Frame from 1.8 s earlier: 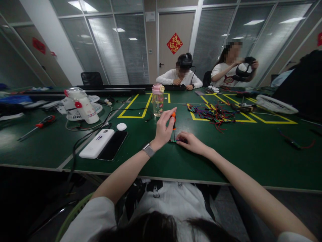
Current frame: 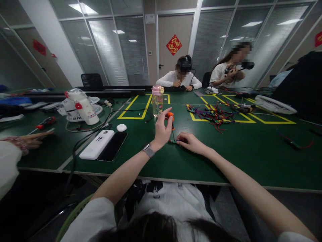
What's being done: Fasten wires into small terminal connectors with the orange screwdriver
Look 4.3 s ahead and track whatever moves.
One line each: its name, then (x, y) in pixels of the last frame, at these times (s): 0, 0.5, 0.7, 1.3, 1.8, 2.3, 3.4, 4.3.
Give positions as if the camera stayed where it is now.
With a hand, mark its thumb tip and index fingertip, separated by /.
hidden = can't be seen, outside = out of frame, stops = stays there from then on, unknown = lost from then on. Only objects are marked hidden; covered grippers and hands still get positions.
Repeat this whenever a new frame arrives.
left hand: (172, 116)/(174, 109) (172, 117)/(177, 110) (176, 119)/(177, 114) (176, 118)/(177, 113) (176, 118)/(177, 113) (178, 120)/(178, 113) (176, 119)/(177, 115) (171, 118)/(177, 110)

